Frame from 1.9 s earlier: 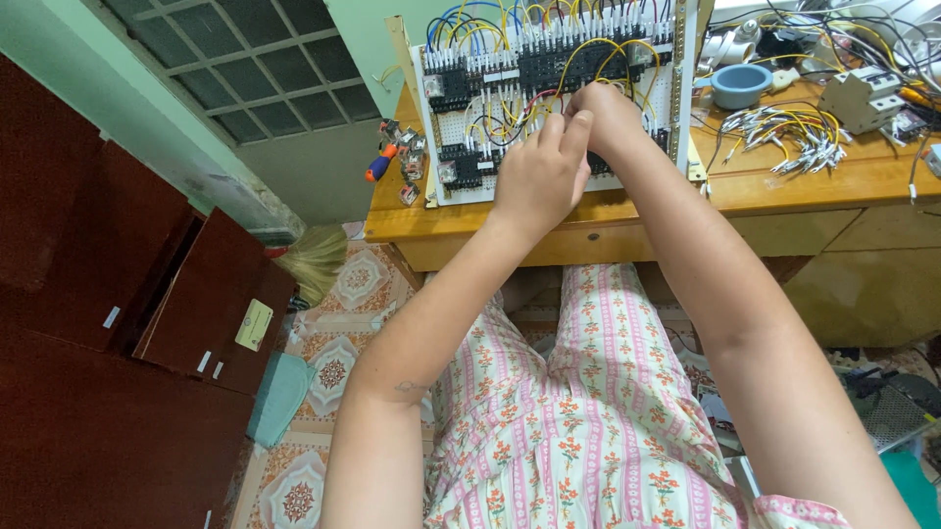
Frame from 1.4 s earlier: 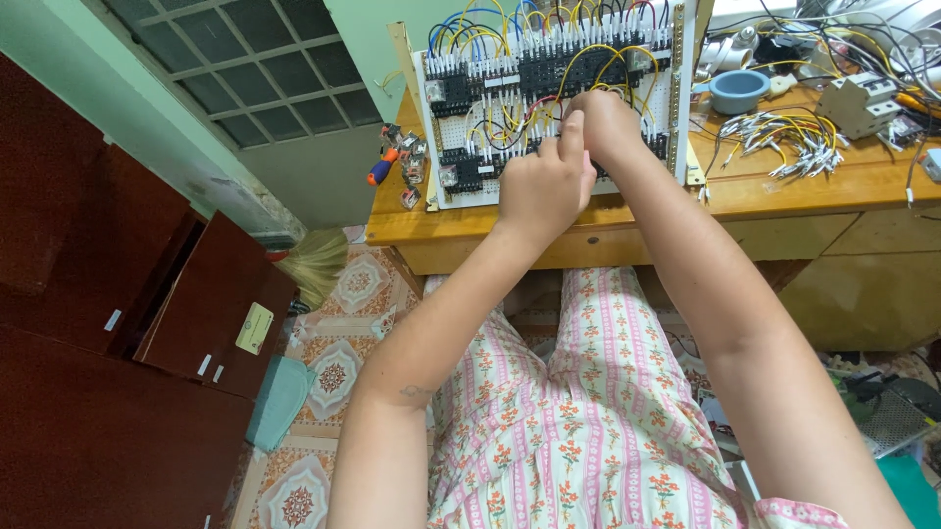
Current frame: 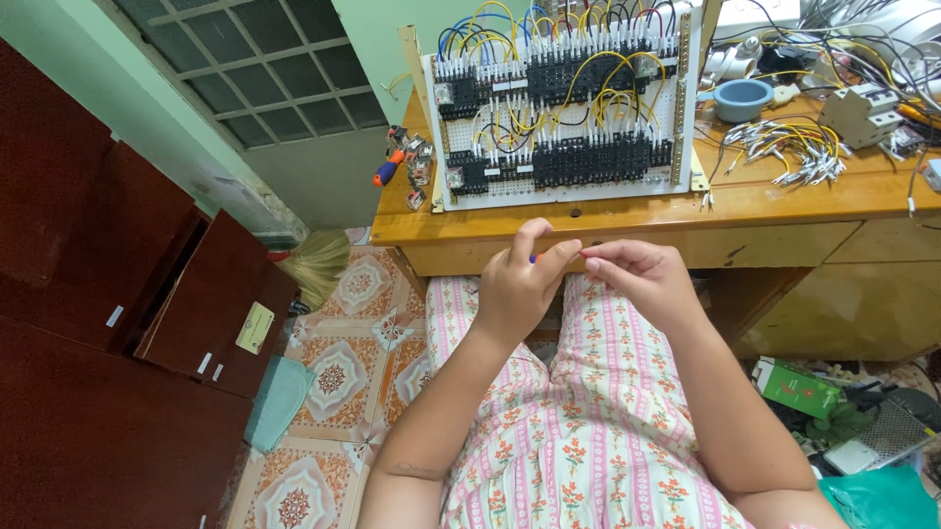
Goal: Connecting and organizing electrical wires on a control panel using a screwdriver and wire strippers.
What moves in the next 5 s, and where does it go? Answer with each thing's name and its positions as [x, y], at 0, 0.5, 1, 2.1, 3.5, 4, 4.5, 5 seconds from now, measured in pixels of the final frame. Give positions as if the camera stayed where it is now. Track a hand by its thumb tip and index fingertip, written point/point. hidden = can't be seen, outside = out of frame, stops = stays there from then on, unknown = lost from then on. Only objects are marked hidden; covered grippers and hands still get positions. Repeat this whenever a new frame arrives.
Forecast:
orange and purple screwdriver: [532, 259] [539, 260] [490, 252] [464, 318] stops
short red wire: [582, 254] [583, 267] [633, 224] [818, 132] hidden hidden hidden hidden
left hand: [567, 256]/[577, 244] [563, 255]/[577, 260] [505, 252]/[500, 204] [437, 303]/[449, 304] stops
right hand: [592, 266]/[588, 255] [591, 271]/[589, 267] [661, 220]/[656, 213] [824, 137]/[826, 133] [537, 187]/[524, 145] [540, 188]/[528, 146] [541, 188]/[529, 145] [539, 189]/[521, 137]

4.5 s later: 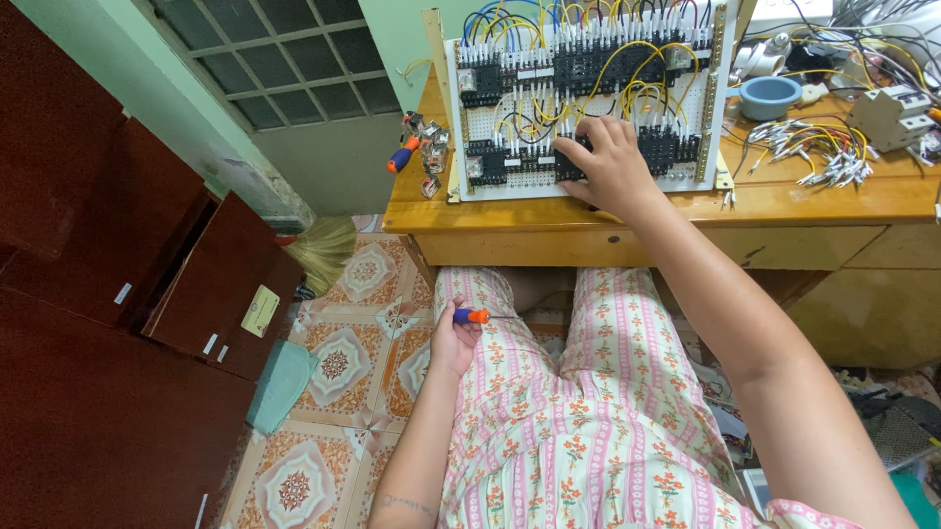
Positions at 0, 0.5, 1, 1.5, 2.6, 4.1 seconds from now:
orange and purple screwdriver: [475, 316] [476, 315] [474, 316] [474, 317] [458, 158] [473, 146]
left hand: [447, 302]/[459, 297] [449, 301]/[458, 296] [450, 302]/[459, 297] [449, 304]/[458, 298] [462, 180]/[458, 157] [477, 147]/[460, 138]
right hand: [563, 184]/[554, 140] [561, 185]/[547, 131] [553, 185]/[551, 135] [552, 185]/[553, 139] [497, 124]/[497, 131] [490, 132]/[496, 135]

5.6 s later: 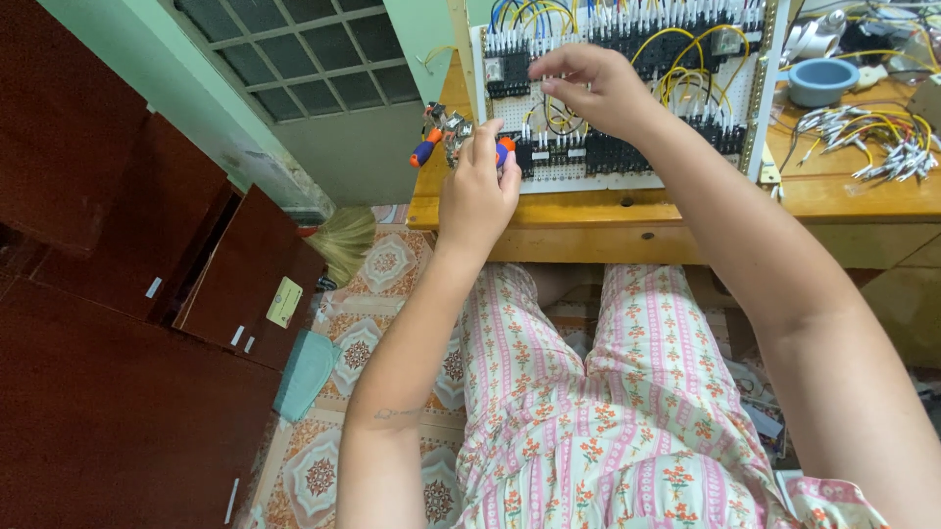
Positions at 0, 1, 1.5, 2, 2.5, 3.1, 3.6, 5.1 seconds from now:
orange and purple screwdriver: [503, 150] [561, 166] [571, 163] [562, 165] [563, 164] [497, 112] hidden hidden
short white wire: [550, 78] [522, 94] [522, 94] [522, 94] [522, 94] [537, 96] [523, 91] [590, 213]
left hand: [507, 160]/[497, 121] [560, 180]/[556, 157] [573, 162]/[563, 154] [567, 167]/[549, 121] [567, 166]/[557, 124] [515, 127]/[530, 93] [521, 104]/[505, 89] [562, 223]/[556, 222]
right hand: [546, 87]/[536, 75] [575, 134]/[585, 131] [575, 135]/[582, 130] [575, 130]/[584, 131] [578, 125]/[585, 125] [576, 127]/[584, 126] [574, 124]/[582, 125] [602, 228]/[597, 193]

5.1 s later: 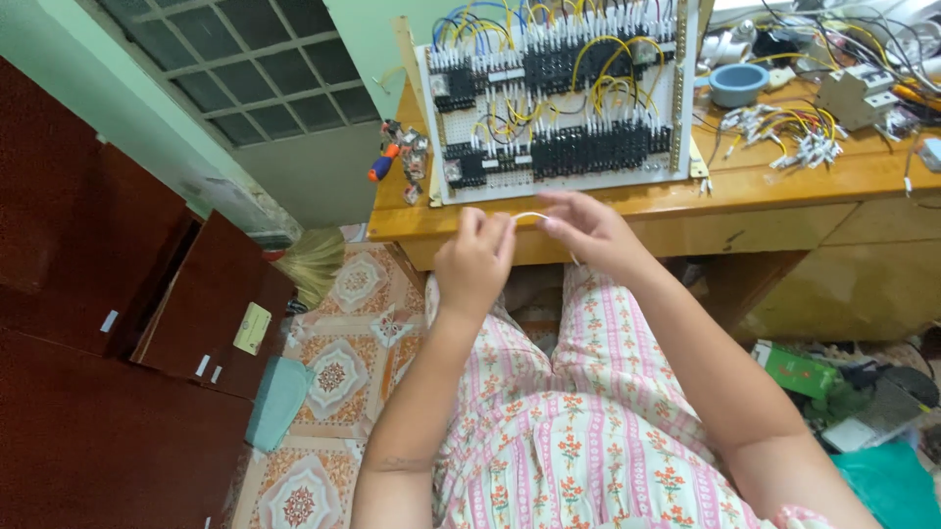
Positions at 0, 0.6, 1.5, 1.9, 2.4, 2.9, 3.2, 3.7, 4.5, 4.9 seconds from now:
orange and purple screwdriver: hidden [477, 320] [478, 321] [477, 308] [479, 309] [407, 227] [425, 182] [446, 176] stops
short white wire: [534, 215] [809, 73] hidden hidden hidden hidden hidden hidden hidden hidden
left hand: [509, 226]/[504, 225] [462, 300]/[461, 281] [457, 306]/[461, 296] [447, 310]/[457, 305] [458, 317]/[459, 310] [402, 228]/[376, 215] [429, 191]/[408, 177] [453, 192]/[444, 170] [459, 189]/[458, 163] [452, 176]/[436, 150]
right hand: [546, 229]/[539, 195] [832, 94]/[834, 66] [761, 76]/[762, 55] [542, 124]/[528, 115] [476, 144]/[470, 133] [474, 133]/[463, 134] [473, 139]/[471, 137] [472, 138]/[472, 141] [472, 135]/[466, 135] [469, 136]/[464, 132]

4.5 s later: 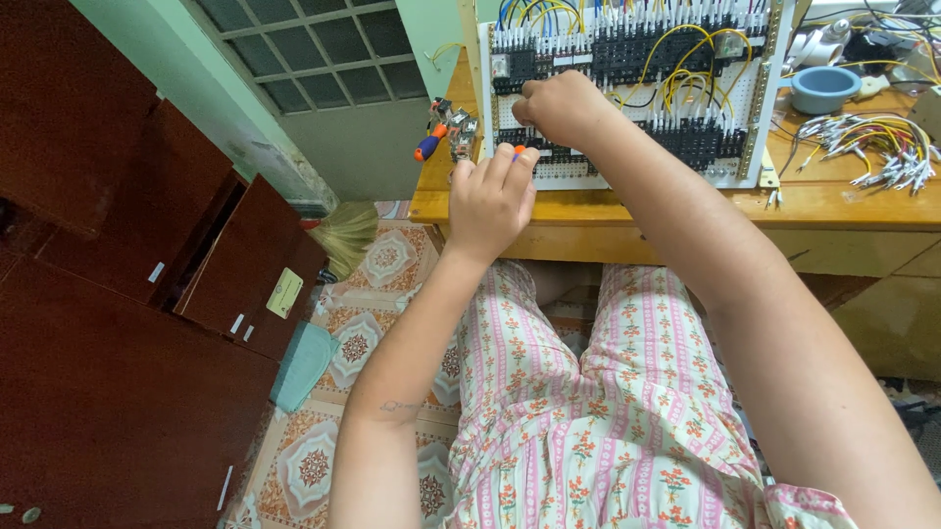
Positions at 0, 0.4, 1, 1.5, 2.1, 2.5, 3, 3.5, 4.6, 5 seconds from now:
orange and purple screwdriver: [519, 153] [518, 157] [515, 157] [526, 165] [537, 165] [534, 164] [535, 167] [539, 169] [593, 266] [583, 260]
short yellow wire: hidden hidden hidden [544, 111] [543, 106] [541, 108] [545, 104] [571, 84] [624, 247] [618, 254]
left hand: [524, 174]/[530, 145] [520, 159]/[508, 130] [518, 169]/[508, 125] [531, 176]/[523, 154] [537, 178]/[533, 153] [540, 161]/[525, 149] [534, 171]/[528, 144] [537, 173]/[531, 149] [623, 250]/[631, 241] [607, 246]/[613, 242]
right hand: [537, 117]/[530, 116] [534, 118]/[529, 113] [540, 115]/[529, 110] [546, 115]/[543, 108] [550, 127]/[535, 96] [547, 128]/[534, 102] [553, 123]/[543, 87] [576, 105]/[578, 82] [627, 259]/[626, 247] [622, 265]/[621, 258]

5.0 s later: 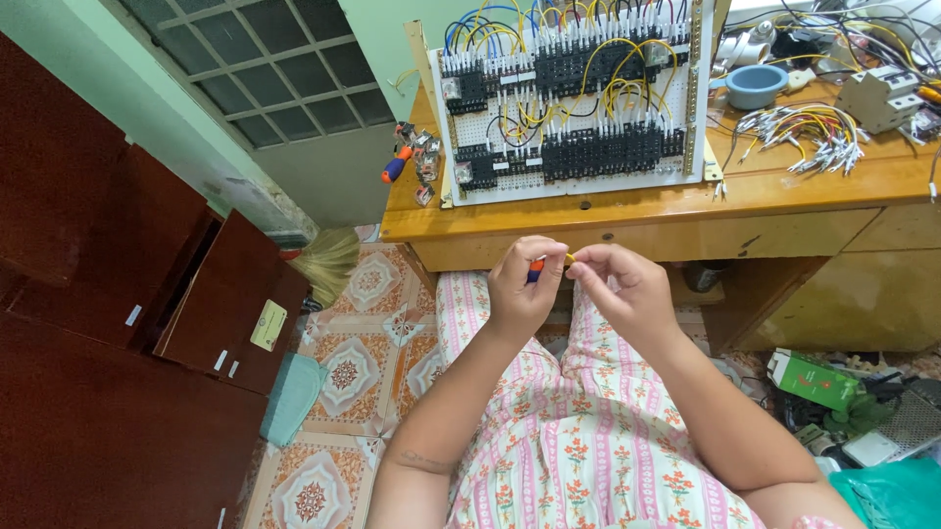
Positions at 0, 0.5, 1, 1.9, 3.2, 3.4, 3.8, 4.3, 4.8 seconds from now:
orange and purple screwdriver: [537, 267] [458, 257] [461, 292] [469, 292] [410, 258] [385, 242] [411, 207] [447, 182] [469, 175]
short yellow wire: [569, 259] [826, 126] [822, 116] [822, 113] hidden hidden hidden hidden hidden
left hand: [557, 252]/[561, 248] [439, 257]/[442, 253] [442, 299]/[460, 300] [456, 302]/[459, 294] [405, 272]/[394, 267] [386, 254]/[369, 243] [412, 206]/[379, 193] [457, 187]/[430, 172] [476, 189]/[471, 175]
right hand: [575, 268]/[573, 262] [833, 128]/[831, 124] [838, 120]/[833, 118] [830, 111]/[838, 113] [844, 106]/[853, 104] [828, 101]/[846, 79] [534, 133]/[526, 127] [484, 148]/[493, 146] [486, 146]/[488, 145]

